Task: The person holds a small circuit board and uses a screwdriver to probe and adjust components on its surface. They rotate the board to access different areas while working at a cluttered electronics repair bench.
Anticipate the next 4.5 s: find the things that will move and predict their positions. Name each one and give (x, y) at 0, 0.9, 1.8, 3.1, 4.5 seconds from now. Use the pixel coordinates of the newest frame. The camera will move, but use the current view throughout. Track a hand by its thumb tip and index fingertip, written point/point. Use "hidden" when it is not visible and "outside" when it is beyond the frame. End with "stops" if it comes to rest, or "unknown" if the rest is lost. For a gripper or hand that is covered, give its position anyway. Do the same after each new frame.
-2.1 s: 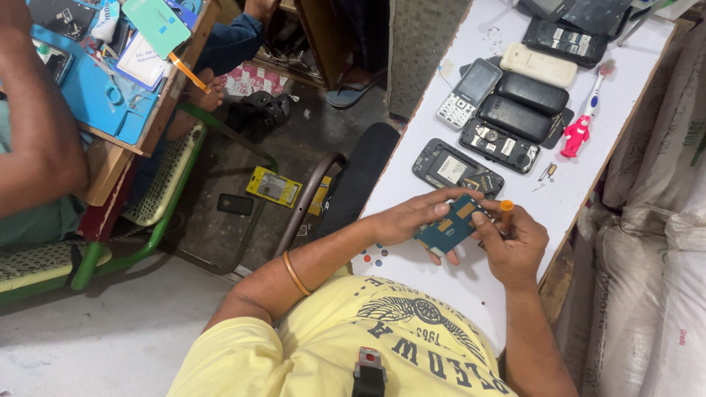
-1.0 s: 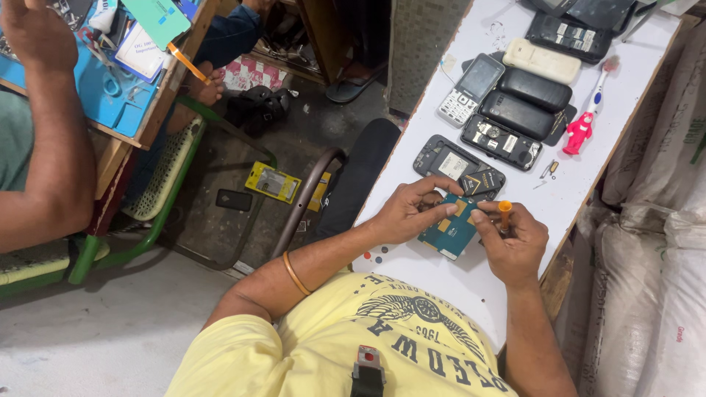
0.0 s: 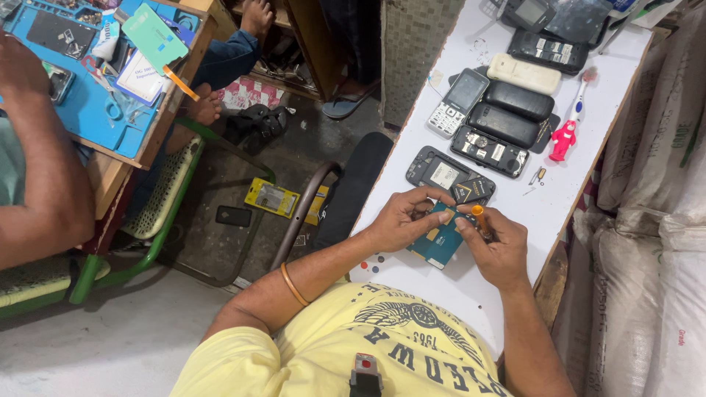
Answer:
blue-green circuit board: (438, 236) (442, 230) (442, 231) (440, 235) (460, 220)
orange screwdriver: (482, 223) (488, 220) (490, 221) (484, 223) (513, 222)
left hand: (445, 218)/(451, 205) (442, 215)/(443, 196) (445, 220)/(443, 197) (446, 224)/(449, 204) (433, 210)/(454, 214)
right hand: (460, 222)/(462, 210) (462, 221)/(472, 203) (463, 221)/(475, 206) (460, 223)/(462, 210) (489, 218)/(491, 205)

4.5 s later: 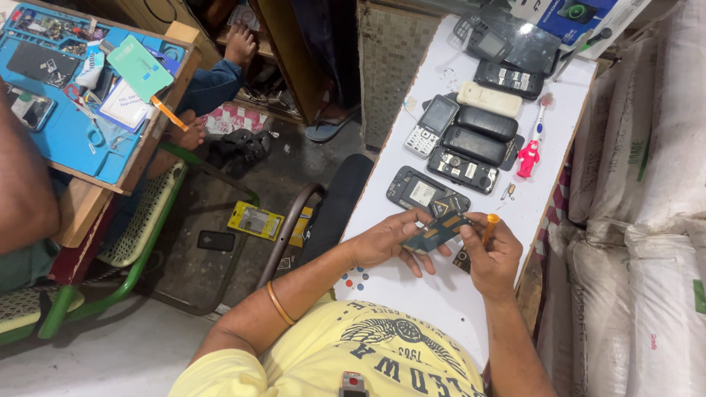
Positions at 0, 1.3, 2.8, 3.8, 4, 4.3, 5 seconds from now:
orange screwdriver: (489, 233) (480, 247) (476, 245) (481, 247) (481, 246) (489, 240) (482, 241)
left hand: (413, 223)/(434, 226) (424, 259)/(449, 235) (423, 251)/(446, 232) (420, 238)/(444, 235) (418, 236)/(442, 237) (419, 235)/(443, 234) (422, 242)/(443, 237)
right hand: (466, 229)/(468, 217) (459, 229)/(469, 220) (460, 228)/(467, 216) (460, 229)/(490, 207) (459, 230)/(490, 209) (461, 228)/(482, 209) (463, 226)/(470, 213)

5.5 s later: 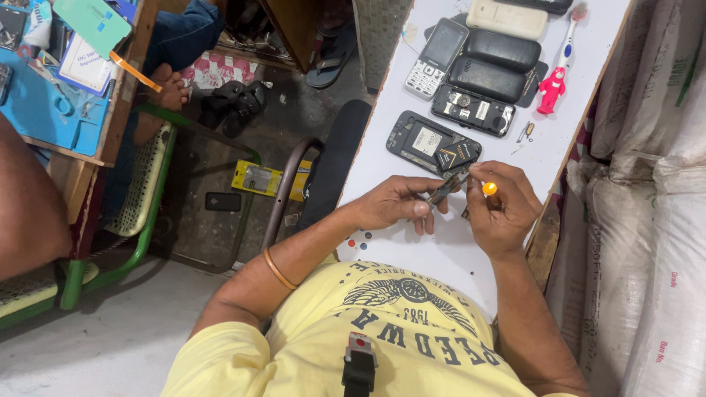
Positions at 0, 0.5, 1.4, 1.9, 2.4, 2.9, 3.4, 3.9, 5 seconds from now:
blue-green circuit board: (446, 189) (445, 191) (443, 196) (435, 175) (444, 181) (436, 189) (435, 198) (433, 200) (430, 201)
orange screwdriver: (490, 194) (482, 212) (476, 215) (495, 223) (493, 184) (487, 191) (487, 193) (483, 199) (472, 197)
left hand: (427, 207)/(450, 187) (431, 213)/(453, 184) (431, 219)/(453, 187) (438, 210)/(431, 156) (429, 189)/(436, 182) (416, 182)/(414, 154) (414, 190)/(417, 168) (413, 193)/(419, 171) (410, 192)/(435, 172)
right hand: (475, 180)/(474, 170) (470, 188)/(477, 174) (466, 189)/(468, 182) (464, 199)/(470, 184) (463, 179)/(466, 173) (458, 187)/(461, 183) (459, 191)/(462, 187) (453, 195)/(456, 191) (446, 196)/(452, 191)

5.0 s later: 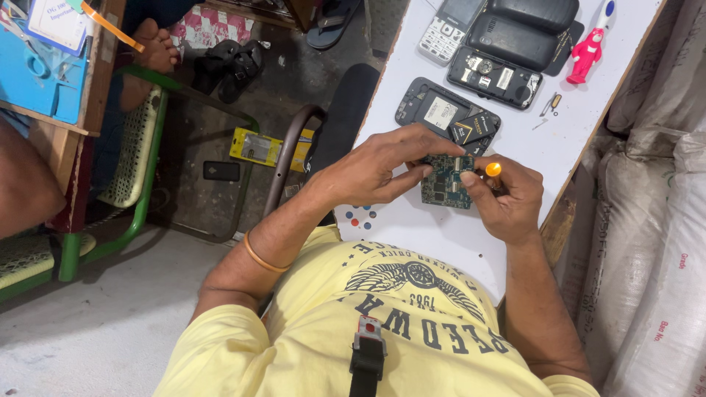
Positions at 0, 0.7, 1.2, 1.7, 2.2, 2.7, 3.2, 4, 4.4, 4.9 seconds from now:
blue-green circuit board: (448, 181) (454, 173) (460, 178) (466, 173) (459, 179) (459, 176) (455, 176) (453, 179) (447, 182) (448, 192)
orange screwdriver: (493, 178) (511, 171) (518, 169) (529, 164) (514, 169) (516, 168) (510, 168) (505, 169) (494, 169) (499, 172)
left hand: (427, 171)/(457, 150) (436, 162)/(446, 134) (441, 174)/(446, 140) (435, 224)/(452, 127) (435, 216)/(444, 138) (432, 216)/(450, 135) (429, 216)/(447, 139) (426, 219)/(452, 141) (422, 221)/(447, 146) (423, 229)/(450, 149)
right hand: (465, 175)/(471, 170) (477, 170)/(482, 162) (488, 171)/(488, 165) (496, 167)/(496, 159) (485, 171)/(482, 164) (487, 171)/(482, 161) (482, 171)/(479, 161) (474, 172)/(474, 166) (466, 177)/(468, 161) (467, 183)/(470, 158)

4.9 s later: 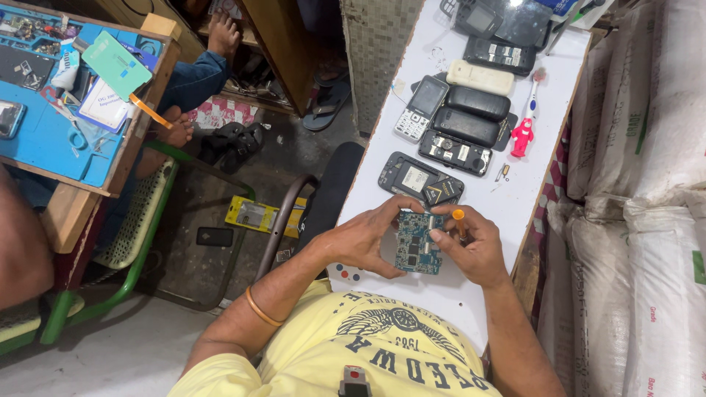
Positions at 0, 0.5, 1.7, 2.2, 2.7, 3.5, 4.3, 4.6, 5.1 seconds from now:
blue-green circuit board: (419, 243) (419, 247) (426, 235) (425, 235) (423, 237) (429, 223) (434, 206) stops
orange screwdriver: (460, 225) (459, 228) (469, 220) (467, 221) (464, 223) (467, 220) (476, 214) (475, 215) (481, 218)
left hand: (399, 276)/(418, 206) (397, 282)/(423, 214) (403, 271)/(417, 197) (401, 269)/(417, 198) (399, 272)/(417, 200) (404, 257)/(419, 189) (403, 227)/(416, 189) (403, 227)/(417, 195) (403, 218)/(411, 207)
right hand: (435, 235)/(436, 214) (433, 239)/(436, 219) (442, 227)/(445, 206) (441, 227)/(444, 206) (437, 230)/(440, 209) (441, 226)/(447, 200) (447, 217)/(455, 200) (453, 214)/(453, 201) (462, 215)/(457, 204)

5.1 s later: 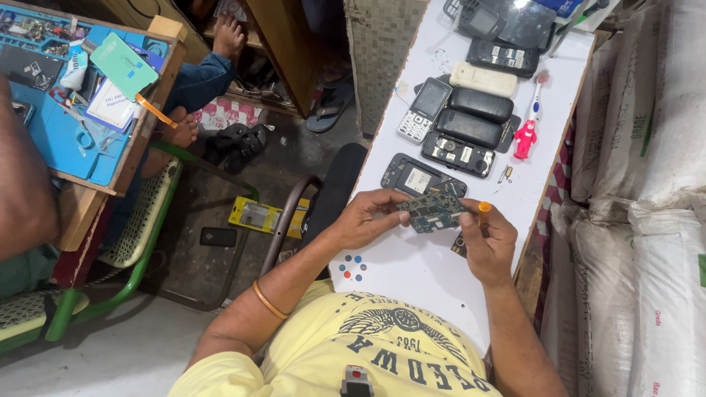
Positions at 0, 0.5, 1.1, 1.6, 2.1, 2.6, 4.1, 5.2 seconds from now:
blue-green circuit board: (435, 210) (424, 215) (427, 217) (426, 219) (422, 219) (420, 226) (418, 218) (421, 226)
orange screwdriver: (483, 218) (481, 222) (475, 225) (474, 225) (470, 223) (468, 225) (469, 221) (472, 219)
left hand: (406, 218)/(414, 207) (399, 209)/(406, 200) (401, 209)/(409, 196) (401, 211)/(409, 189) (412, 245)/(417, 190) (413, 248)/(417, 196) (416, 242)/(409, 194) (414, 250)/(414, 199)
right hand: (465, 216)/(460, 205) (460, 232)/(456, 227) (454, 240)/(453, 232) (450, 243)/(449, 231) (446, 241)/(448, 232) (448, 238)/(444, 230) (450, 237)/(447, 230) (451, 235)/(451, 230)

